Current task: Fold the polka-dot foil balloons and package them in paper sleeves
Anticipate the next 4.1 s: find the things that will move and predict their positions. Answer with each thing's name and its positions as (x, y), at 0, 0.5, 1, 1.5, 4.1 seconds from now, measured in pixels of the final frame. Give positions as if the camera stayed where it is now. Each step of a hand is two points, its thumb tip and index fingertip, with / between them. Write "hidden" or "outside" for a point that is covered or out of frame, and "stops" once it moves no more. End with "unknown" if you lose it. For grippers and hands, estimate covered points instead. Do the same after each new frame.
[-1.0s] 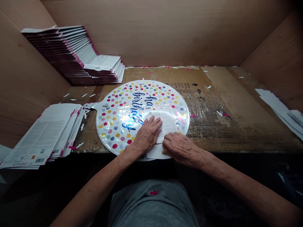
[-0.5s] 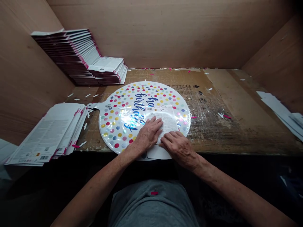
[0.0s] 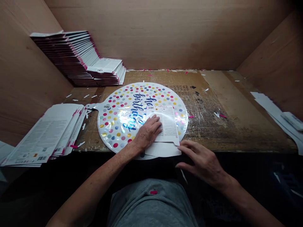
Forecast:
white printed paper sleeve: (164, 131) (159, 126) (166, 125) (142, 105) (60, 32)
polka-dot foil balloon: (141, 116) (141, 116) (141, 116) (141, 116) (147, 113)
left hand: (161, 129)/(163, 128) (155, 148)/(154, 149) (158, 135)/(150, 131) (133, 114)/(133, 115) (112, 130)/(113, 131)
right hand: (178, 162)/(178, 151) (167, 146)/(166, 146) (177, 146)/(169, 138) (139, 120)/(139, 123) (100, 114)/(102, 112)

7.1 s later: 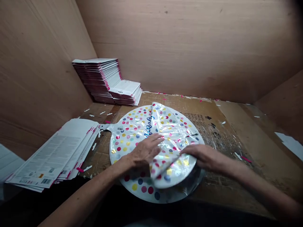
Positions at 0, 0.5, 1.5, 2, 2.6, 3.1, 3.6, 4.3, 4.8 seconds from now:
polka-dot foil balloon: (172, 144) (171, 123) (181, 130) (165, 148) (163, 138) (160, 135) (162, 133) (161, 131) (154, 133)
left hand: (160, 151)/(165, 142) (149, 127)/(149, 130) (161, 131)/(155, 118) (140, 152)/(148, 145) (143, 157)/(154, 144) (145, 136)/(142, 127) (148, 137)/(151, 130) (152, 128)/(149, 126) (151, 127)/(146, 125)
right hand: (190, 156)/(179, 154) (192, 123)/(191, 126) (190, 149)/(187, 150) (171, 183)/(164, 152) (168, 157)/(162, 155) (173, 134)/(174, 140) (153, 142)/(151, 143) (170, 128)/(174, 133) (157, 127)/(159, 127)

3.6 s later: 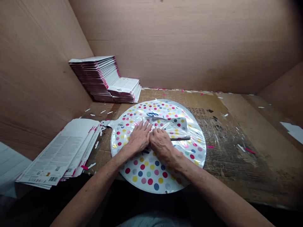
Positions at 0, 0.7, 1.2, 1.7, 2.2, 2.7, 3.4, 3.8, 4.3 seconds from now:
polka-dot foil balloon: (163, 129) (162, 127) (156, 129) (154, 151) (165, 154) (157, 160) (150, 148) (152, 146) (160, 153)
white printed paper sleeve: (57, 150) (57, 150) (57, 150) (58, 155) (131, 132) (138, 131) (134, 121) (139, 119) (152, 121)
left hand: (149, 133)/(153, 126) (154, 125)/(151, 123) (152, 123)/(147, 121) (90, 136)/(85, 137) (117, 142)/(125, 138) (135, 144)/(135, 144) (132, 136)/(133, 139) (137, 138)/(138, 141) (152, 140)/(148, 139)
right hand: (155, 139)/(153, 139) (172, 123)/(175, 129) (158, 123)/(160, 123) (152, 139)/(161, 142) (165, 141)/(170, 147) (152, 145)/(156, 149) (151, 135)/(153, 133) (156, 132)/(157, 134) (164, 136)/(165, 138)

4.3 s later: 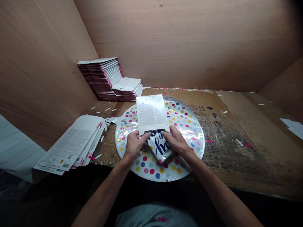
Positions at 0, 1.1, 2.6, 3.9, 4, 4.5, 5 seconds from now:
white printed paper sleeve: (152, 114) (155, 127) (175, 151) (173, 143) (171, 143) (174, 143) (155, 125)
left hand: (152, 133)/(149, 132) (143, 127)/(163, 127) (177, 149)/(180, 143) (173, 166)/(169, 167) (172, 162)/(167, 158) (167, 159)/(164, 157) (145, 134)/(145, 135)

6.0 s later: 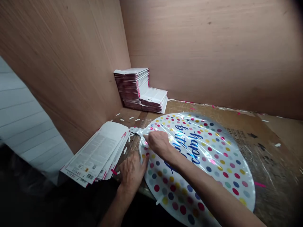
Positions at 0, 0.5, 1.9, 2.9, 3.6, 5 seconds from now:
polka-dot foil balloon: (192, 154) (196, 160) (209, 171) (196, 161) (214, 173) (222, 139)
left hand: (146, 156)/(140, 161) (150, 154)/(142, 165) (207, 179)/(201, 170) outside (200, 206)/(191, 223) (183, 135)/(179, 144)
right hand: (147, 137)/(151, 142) (146, 133)/(148, 133) (210, 138)/(217, 145) (211, 137)/(212, 144) (195, 149)/(192, 138) (211, 123)/(214, 125)

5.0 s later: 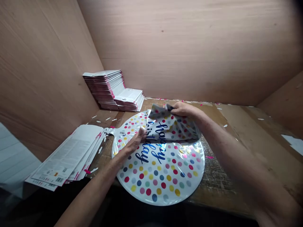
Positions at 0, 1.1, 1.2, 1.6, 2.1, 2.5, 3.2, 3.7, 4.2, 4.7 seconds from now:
polka-dot foil balloon: (171, 126) (166, 126) (165, 127) (159, 148) (152, 145) (148, 146) (144, 144) (144, 150) (145, 136) (142, 136)
left hand: (149, 129)/(150, 137) (156, 131)/(151, 123) (155, 128)/(150, 121) (160, 158)/(167, 149) (136, 157)/(139, 150) (133, 156)/(131, 152) (135, 158)/(135, 145) (131, 154)/(145, 150) (137, 137)/(135, 132) (137, 141)/(134, 131)
right hand: (171, 116)/(173, 117) (180, 138)/(175, 132) (182, 138)/(178, 136) unknown

